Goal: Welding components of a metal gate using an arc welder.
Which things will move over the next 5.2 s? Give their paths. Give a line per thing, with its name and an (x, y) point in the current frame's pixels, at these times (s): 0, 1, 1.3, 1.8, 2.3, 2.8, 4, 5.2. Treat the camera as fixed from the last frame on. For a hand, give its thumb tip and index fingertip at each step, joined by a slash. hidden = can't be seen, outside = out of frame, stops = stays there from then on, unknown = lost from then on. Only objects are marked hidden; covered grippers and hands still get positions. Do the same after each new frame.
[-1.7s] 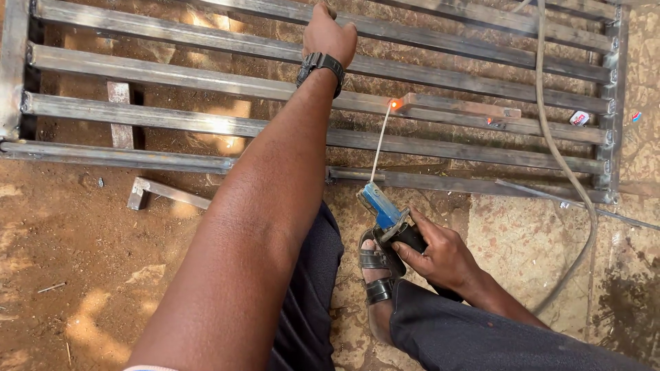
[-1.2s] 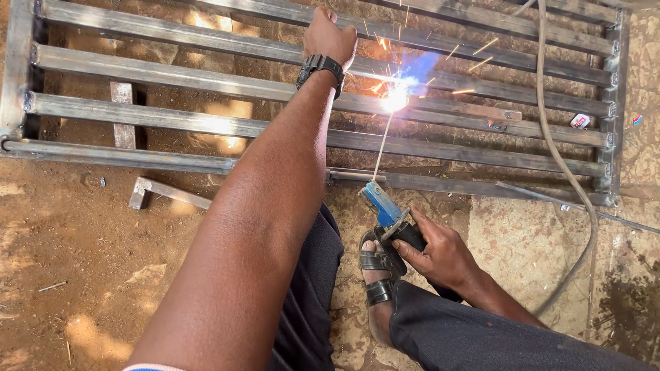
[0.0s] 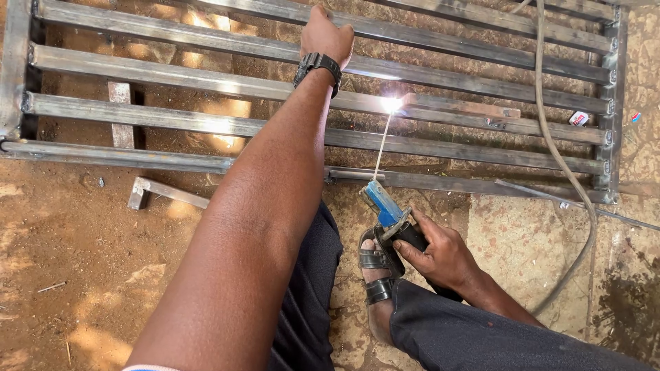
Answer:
blue and black electrode holder with welding rod: (391, 215) (392, 216) (392, 216) (393, 217) (391, 218) (393, 215) (401, 236) (464, 224)
left hand: (343, 29)/(328, 15) (345, 28)/(328, 18) (346, 28)/(328, 17) (341, 31)/(324, 16) (344, 30)/(328, 16) (339, 30)/(323, 16) (341, 23)/(324, 12) (294, 26)/(276, 13)
right hand: (400, 245)/(416, 207) (401, 249)/(416, 207) (402, 246)/(416, 207) (401, 247)/(416, 208) (401, 249)/(415, 210) (400, 244)/(414, 207) (408, 268)/(425, 218) (433, 230)/(456, 229)

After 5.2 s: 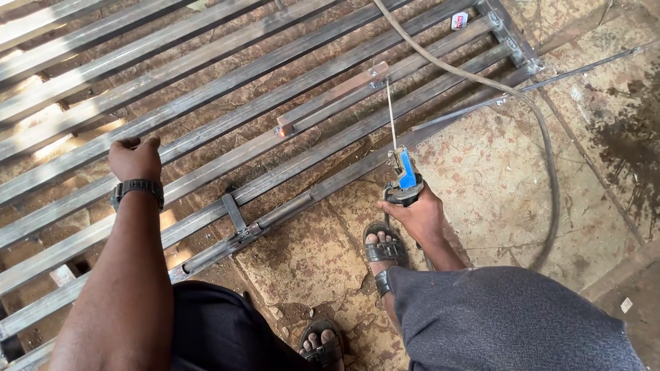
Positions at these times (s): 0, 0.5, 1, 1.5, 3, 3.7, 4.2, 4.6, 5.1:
left hand: (156, 139)/(138, 141) (154, 138)/(136, 140) (152, 139)/(134, 141) (150, 138)/(131, 140) (145, 137)/(127, 140) stops
right hand: (379, 205)/(402, 187) (374, 205)/(396, 187) (375, 204)/(393, 184) (377, 201)/(394, 190) (372, 203)/(390, 190) (369, 205)/(385, 191) stops

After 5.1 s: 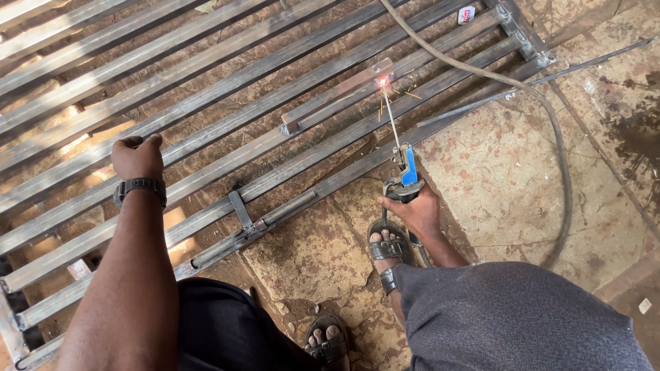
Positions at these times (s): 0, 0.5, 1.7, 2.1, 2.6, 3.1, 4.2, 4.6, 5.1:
blue and black electrode holder with welding rod: (407, 174) (411, 176) (405, 174) (405, 173) (444, 186) (373, 177) (399, 172) stops
right hand: (380, 200)/(397, 190) (381, 197)/(401, 181) (379, 198)/(394, 189) (379, 198)/(394, 188) (432, 181)/(429, 174) (377, 206)/(394, 182) (379, 199)/(396, 188) stops

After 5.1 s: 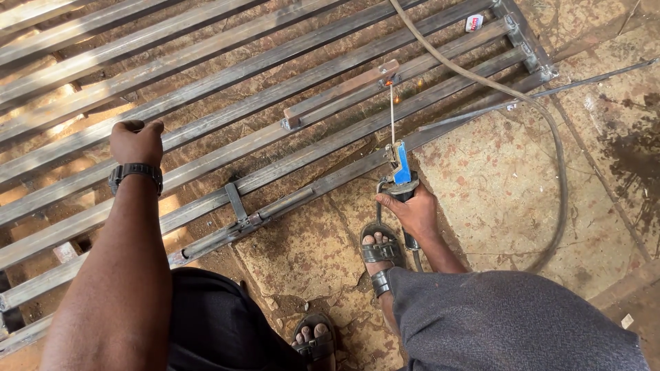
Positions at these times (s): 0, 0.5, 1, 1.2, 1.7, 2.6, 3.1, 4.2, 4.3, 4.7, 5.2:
blue and black electrode holder with welding rod: (400, 172) (398, 174) (405, 173) (402, 172) (399, 174) (396, 176) (391, 178) (392, 176) (392, 176) (388, 182) (398, 191)

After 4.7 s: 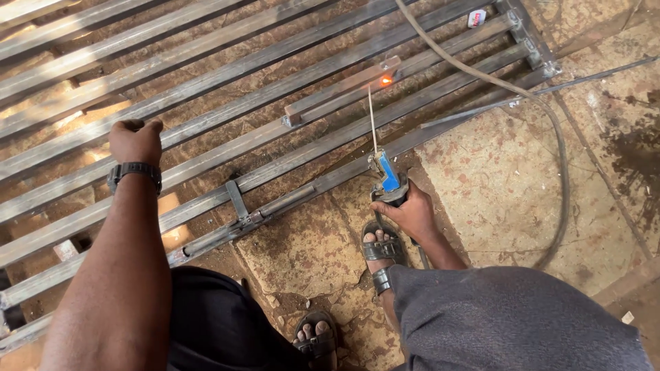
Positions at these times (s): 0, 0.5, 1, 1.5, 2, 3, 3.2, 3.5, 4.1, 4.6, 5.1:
blue and black electrode holder with welding rod: (389, 179) (399, 189) (376, 186) (370, 182) (371, 181) (369, 182) (370, 186) (369, 185) (367, 182) (365, 182) (372, 180)
right hand: (373, 206)/(394, 185) (385, 208)/(396, 200) (361, 224)/(376, 200) (354, 219)/(371, 193) (355, 218)/(373, 191) (353, 219)/(373, 191) (355, 222)/(372, 196) (356, 225)/(373, 193) (352, 220)/(372, 189) stops

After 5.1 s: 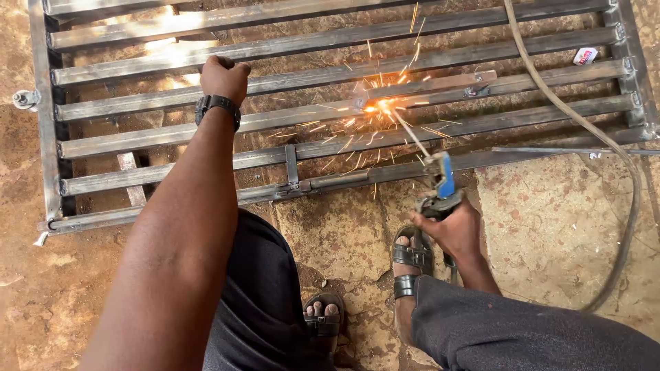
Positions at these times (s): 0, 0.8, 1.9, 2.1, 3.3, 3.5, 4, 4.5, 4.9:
blue and black electrode holder with welding rod: (441, 188) (434, 189) (439, 191) (461, 194) (646, 284) (615, 251) (542, 204) (524, 189) (523, 190)
left hand: (246, 68)/(233, 69) (246, 69)/(233, 68) (247, 68)/(233, 68) (250, 69)/(236, 67) (421, 122)/(419, 103) (415, 129)/(407, 117) (383, 150)/(374, 152) (383, 155)/(376, 153) (388, 151)/(383, 155)
right hand: (411, 217)/(437, 197) (406, 218)/(432, 197) (406, 217)/(432, 199) (425, 214)/(447, 202) (617, 305)/(632, 299) (598, 272)/(603, 261) (535, 226)/(533, 213) (520, 211)/(516, 201) (520, 212)/(517, 198)

